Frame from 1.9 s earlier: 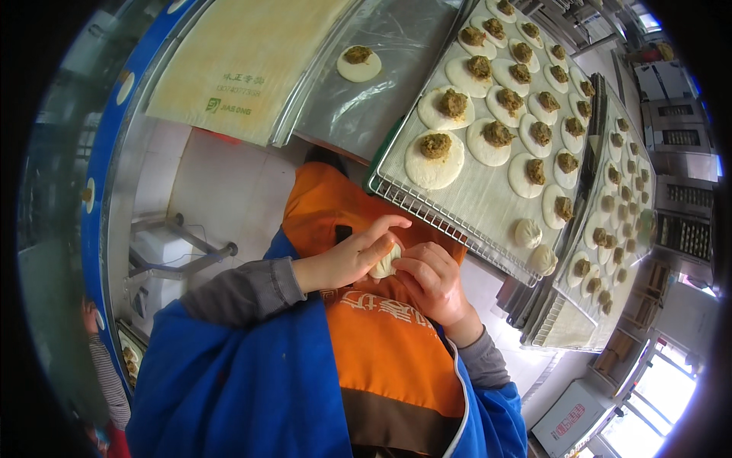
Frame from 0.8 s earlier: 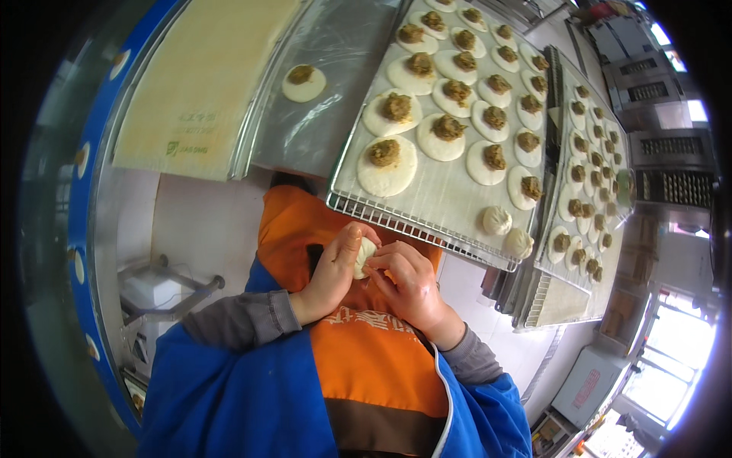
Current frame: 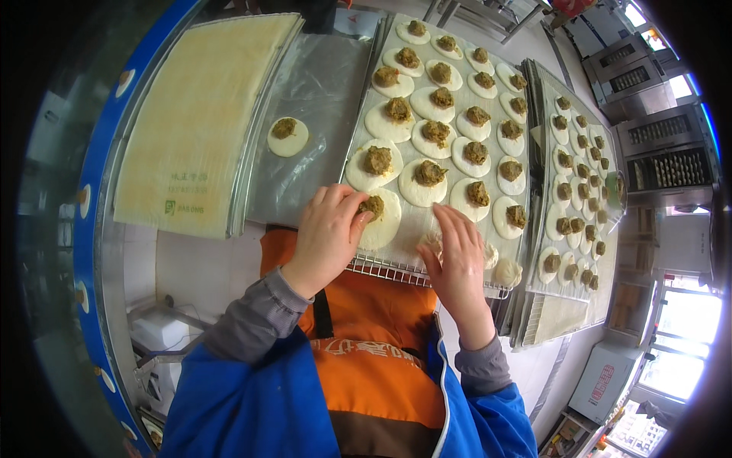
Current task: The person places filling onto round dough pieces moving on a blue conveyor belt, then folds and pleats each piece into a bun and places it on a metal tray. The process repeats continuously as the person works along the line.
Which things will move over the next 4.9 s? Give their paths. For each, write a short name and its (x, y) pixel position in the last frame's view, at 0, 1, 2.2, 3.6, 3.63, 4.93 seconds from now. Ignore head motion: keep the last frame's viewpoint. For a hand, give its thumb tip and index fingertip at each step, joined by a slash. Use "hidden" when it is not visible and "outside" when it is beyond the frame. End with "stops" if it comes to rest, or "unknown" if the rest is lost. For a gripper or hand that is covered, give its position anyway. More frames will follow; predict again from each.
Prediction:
white dough piece with filling: (375, 216) (360, 302) (357, 326) (353, 320) (354, 315) (345, 316)
left hand: (367, 217)/(364, 201) (358, 300)/(365, 276) (358, 321)/(367, 300) (352, 316)/(366, 298) (353, 315)/(367, 297) (344, 282)/(359, 301)
right hand: (423, 247)/(434, 209) (381, 298)/(384, 289) (371, 321)/(370, 310) (367, 319)/(368, 309) (368, 315)/(370, 305) (360, 319)/(357, 311)

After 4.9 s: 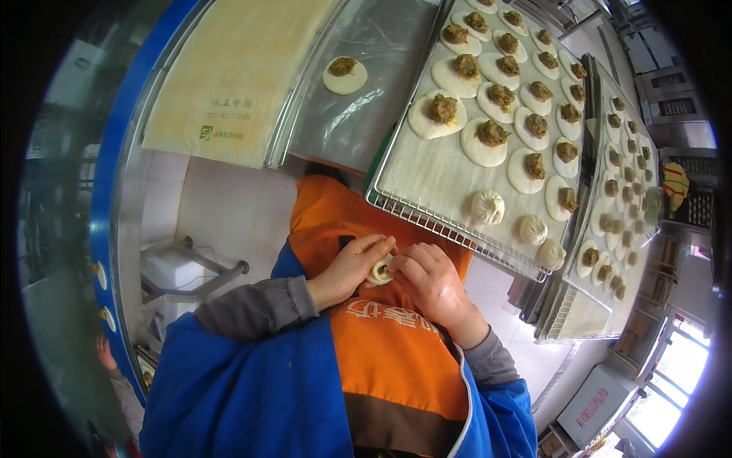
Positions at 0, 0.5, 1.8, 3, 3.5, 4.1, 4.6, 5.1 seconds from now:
white dough piece with filling: (381, 269) (382, 271) (385, 262) (422, 177) stops
white dough piece with filling: (437, 114) (437, 114) (437, 114) (441, 119) (401, 112) (396, 247) (390, 260) (381, 261)
left hand: (386, 233)/(398, 256) (383, 231)/(403, 253) (382, 230)/(399, 251) (450, 130)/(436, 97) (406, 94)/(412, 92) (387, 240)/(406, 226) (390, 258)/(404, 240) (376, 252)/(392, 240)
right hand: (397, 275)/(396, 265) (397, 276)/(398, 264) (395, 277)/(402, 263) (454, 215)/(469, 164) (500, 207)/(511, 178) (421, 267)/(430, 255) (414, 271)/(420, 264) (438, 184)/(443, 178)

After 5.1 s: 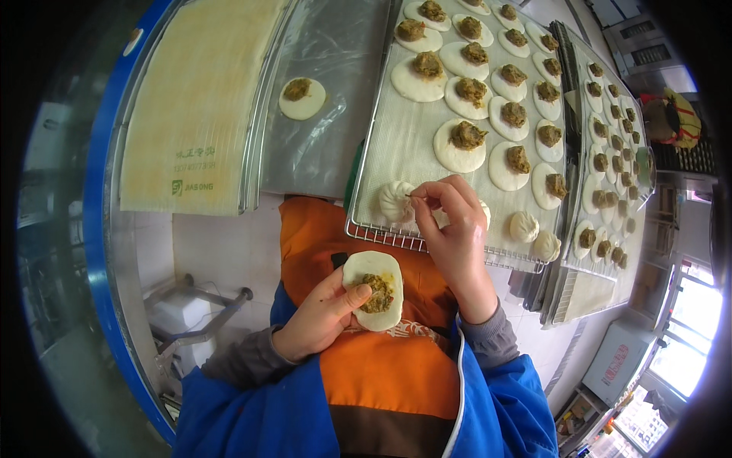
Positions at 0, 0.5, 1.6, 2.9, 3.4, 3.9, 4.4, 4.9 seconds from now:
white dough piece with filling: (373, 290) (372, 287) (402, 283) (402, 290) (402, 290) (399, 290) (387, 289) (383, 289)
left hand: (366, 284)/(381, 265) (364, 281)/(379, 262) (398, 278)/(408, 260) (399, 287)/(412, 272) (397, 288)/(410, 274) (396, 286)/(407, 274) (380, 284)/(396, 270) (378, 285)/(393, 265)
right hand: (417, 203)/(421, 197) (405, 209)/(413, 196) (484, 246)/(487, 243) (489, 229)/(476, 207) (499, 224)/(485, 209) (445, 214)/(429, 193) (415, 206)/(407, 193) (407, 207)/(409, 198)

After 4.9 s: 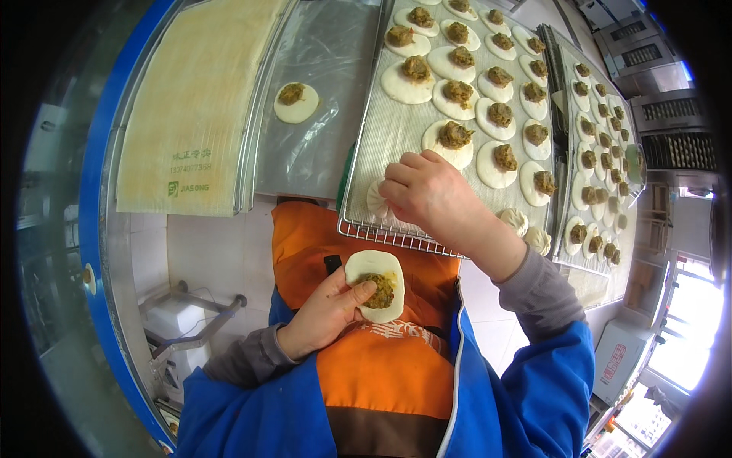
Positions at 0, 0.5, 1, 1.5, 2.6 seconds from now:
white dough piece with filling: (375, 286) (367, 281) (372, 281) (381, 293) (383, 303)
left hand: (370, 283)/(384, 263) (371, 291)/(373, 257) (384, 303)/(381, 262) (386, 302)/(386, 275) (382, 297)/(393, 276)
right hand: (397, 205)/(399, 196) (393, 279)/(387, 262) (397, 293)/(395, 281) (399, 293)/(400, 283) (395, 298)/(396, 285)

